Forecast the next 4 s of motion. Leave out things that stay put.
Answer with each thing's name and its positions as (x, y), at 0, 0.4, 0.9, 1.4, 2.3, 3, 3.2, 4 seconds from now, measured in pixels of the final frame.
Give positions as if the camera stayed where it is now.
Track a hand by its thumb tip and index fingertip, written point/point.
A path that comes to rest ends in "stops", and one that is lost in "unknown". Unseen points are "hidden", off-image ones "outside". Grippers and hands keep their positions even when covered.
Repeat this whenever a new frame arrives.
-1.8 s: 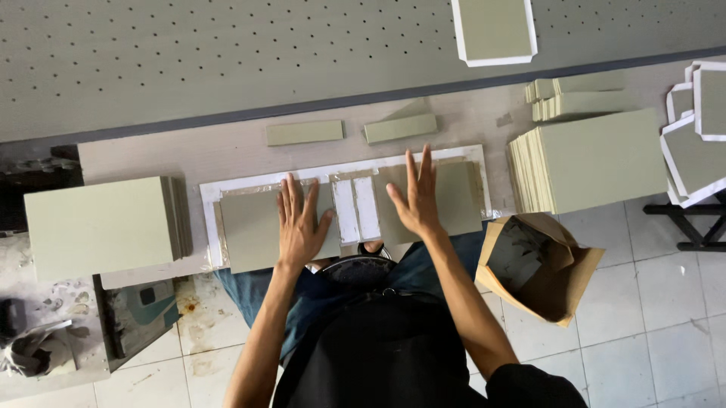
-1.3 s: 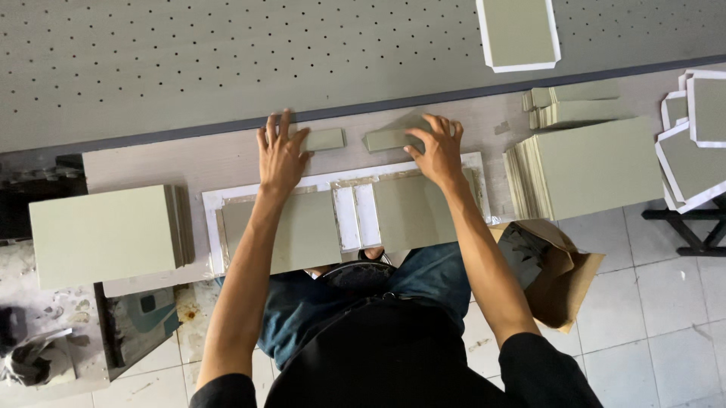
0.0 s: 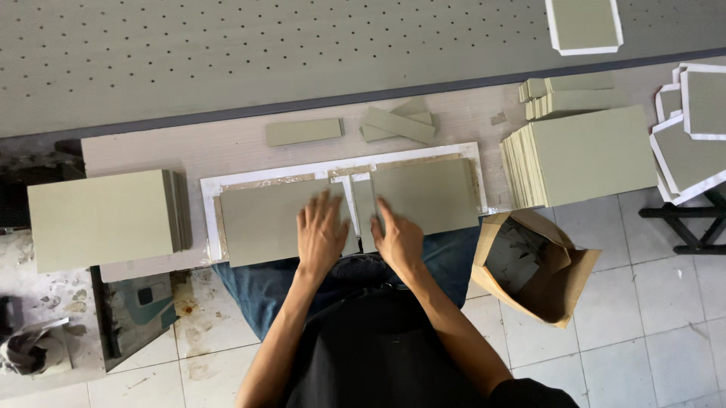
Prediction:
left hand: (346, 221)/(340, 201) (351, 231)/(349, 202) (353, 225)/(350, 194) (350, 216)/(343, 186) (320, 204)/(303, 176) (319, 203)/(299, 175) stops
right hand: (372, 222)/(375, 201) (369, 233)/(360, 209) (369, 226)/(359, 199) (365, 213)/(362, 185) (383, 190)/(396, 160) (414, 166)/(442, 136) (427, 163)/(456, 136) (430, 161)/(454, 137)

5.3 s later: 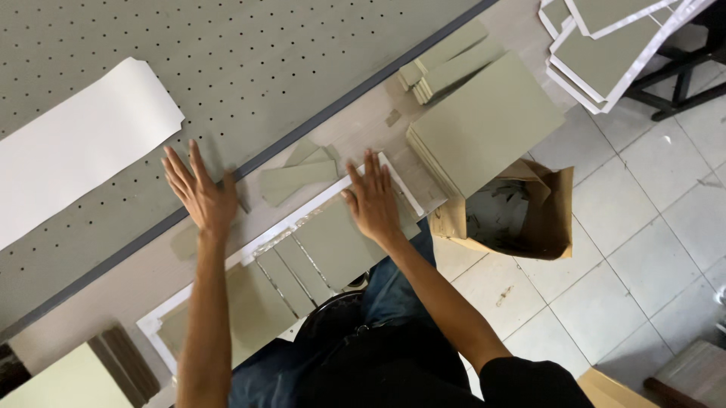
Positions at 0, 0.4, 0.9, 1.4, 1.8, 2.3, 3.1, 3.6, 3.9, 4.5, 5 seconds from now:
red cover sheet with white back: (66, 159) (107, 133) (241, 145) (304, 170) (355, 204) (463, 243) (460, 227) (416, 225) (401, 217) (385, 216) (386, 213)
left hand: (230, 171)/(192, 142) (224, 122)/(191, 96) (327, 174)/(325, 147) (360, 225)/(358, 201) (296, 204)/(315, 176) (282, 180)/(287, 172) (248, 193)/(233, 170) (223, 213)/(202, 212) (204, 225)/(213, 211) (203, 241)/(211, 230) (202, 243)/(213, 229)
right hand: (343, 192)/(347, 163) (345, 189)/(344, 160) (347, 194)/(364, 165) (405, 220)/(415, 206) (451, 270)/(472, 280) (682, 329)/(695, 333) (687, 221)/outside (603, 179)/(618, 185) (580, 163)/(564, 144) (549, 149)/(538, 127) (549, 153)/(533, 128)

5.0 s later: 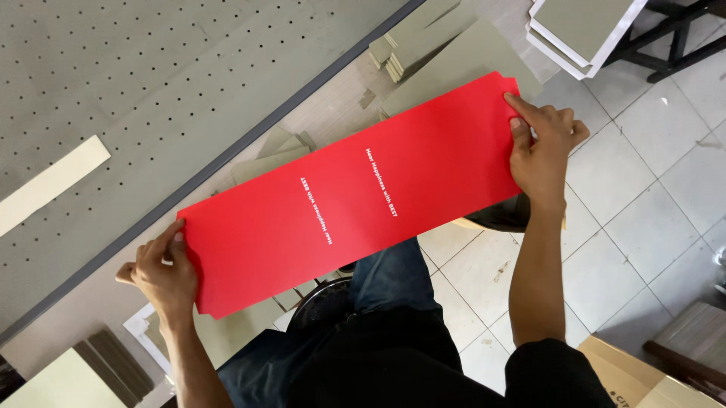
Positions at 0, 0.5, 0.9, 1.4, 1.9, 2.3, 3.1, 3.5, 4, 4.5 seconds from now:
red cover sheet with white back: (352, 196) (346, 196) (336, 197) (328, 195) stops
left hand: (173, 239)/(184, 224) (168, 242)/(181, 226) (162, 244)/(169, 231) (154, 249)/(165, 235) (153, 250)/(159, 240) (150, 249)/(156, 237) (145, 245)/(153, 231) (148, 243)/(156, 235) (143, 245)/(153, 233) (142, 242)/(153, 234)
right hand: (522, 121)/(504, 96) (514, 120)/(499, 96) (501, 112)/(486, 89) (485, 103)/(471, 86) (482, 100)/(467, 80) stops

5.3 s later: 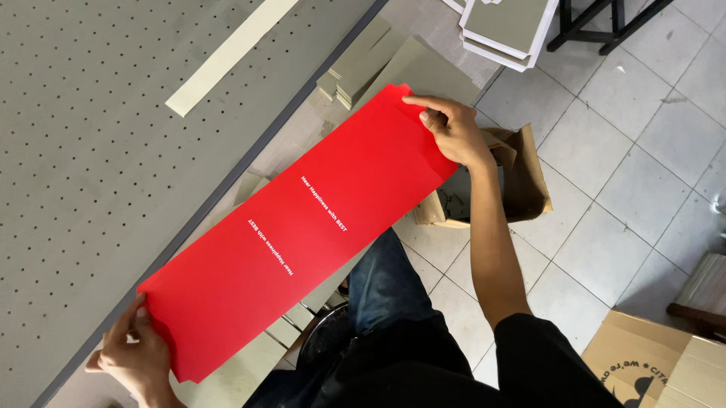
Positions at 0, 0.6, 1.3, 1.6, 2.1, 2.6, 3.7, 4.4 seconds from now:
red cover sheet with white back: (299, 228) (290, 239) (270, 315) (274, 314) (268, 292) (280, 263) (276, 314) (273, 312)
left hand: (139, 314)/(142, 303) (133, 331)/(140, 315) outside/(159, 397) (167, 406)/(167, 392) (139, 379)/(139, 364) (136, 362)/(137, 353) outside/(166, 396) outside/(157, 390)
right hand: (425, 113)/(406, 100) (407, 119)/(397, 107) (350, 194)/(341, 184) (359, 201)/(343, 195) (381, 174)/(357, 165) (388, 135)/(369, 128) (360, 210)/(345, 203) (354, 205)/(344, 197)

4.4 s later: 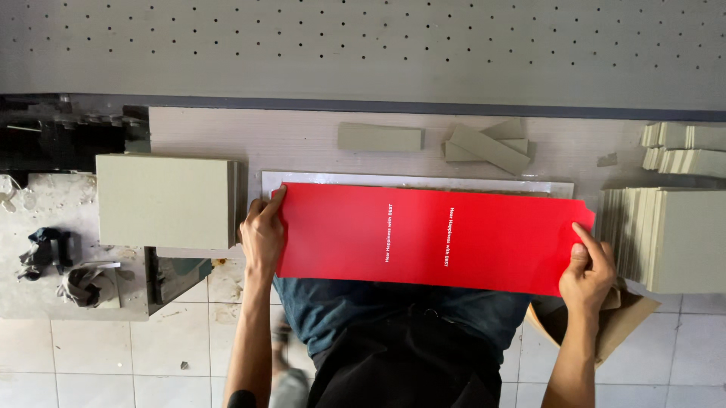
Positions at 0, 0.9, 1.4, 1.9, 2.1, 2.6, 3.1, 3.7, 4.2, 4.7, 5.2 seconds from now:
left hand: (267, 215)/(282, 187) (274, 211)/(283, 196) (267, 204)/(280, 192) (269, 204)/(279, 190) (280, 205)/(284, 189) (417, 231)/(418, 199) (363, 203)/(345, 179) (415, 201)/(413, 172) (375, 198)/(367, 168) (395, 234)/(390, 202) (395, 274)/(399, 231)
right hand: (581, 242)/(578, 226) (571, 236)/(565, 216) (565, 232)/(559, 208) (566, 229)/(561, 207) (559, 234)/(558, 206) (436, 239)/(461, 207) (481, 225)/(518, 198) (440, 324)/(444, 282) (390, 260)/(397, 224) (445, 297)/(457, 269) (476, 276)/(469, 242)

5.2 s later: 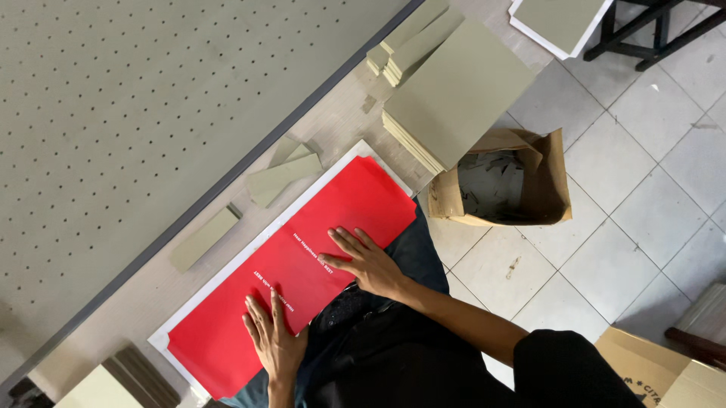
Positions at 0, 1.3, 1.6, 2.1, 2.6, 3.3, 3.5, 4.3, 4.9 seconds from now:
large grey cardboard panel: hidden hidden hidden hidden (108, 265) outside outside outside hidden
large grey cardboard panel: hidden hidden hidden hidden (236, 137) (75, 51) (75, 51) (75, 51) hidden
narrow grey cardboard strip: hidden hidden hidden hidden (167, 202) (12, 116) (12, 116) (12, 116) hidden
narrow grey cardboard strip: hidden hidden hidden hidden (183, 186) (23, 101) (23, 101) (23, 101) hidden
red cover sheet with white back: (295, 272) (295, 272) (295, 272) (288, 278) (177, 195) (13, 112) stops
large grey cardboard panel: (96, 392) (96, 392) (96, 392) (96, 392) (96, 392) (96, 392) outside outside (234, 347)
large grey cardboard panel: (459, 93) (459, 93) (459, 93) (459, 93) (459, 93) (459, 93) (461, 93) (480, 124) (324, 258)
left hand: (309, 320)/(272, 291) (307, 315)/(269, 292) (286, 345)/(258, 307) (251, 361)/(235, 337) (28, 255)/outside (81, 291)/outside (116, 369)/(40, 400) outside (213, 375)/(203, 381)
right hand: (362, 265)/(319, 254) (367, 267)/(320, 254) (364, 267)/(320, 255) (382, 248)/(347, 244) (217, 108)/(223, 90) (342, 137)/(336, 79) (398, 138)/(434, 93) (549, 138)/(548, 144) (304, 316)/(297, 281)

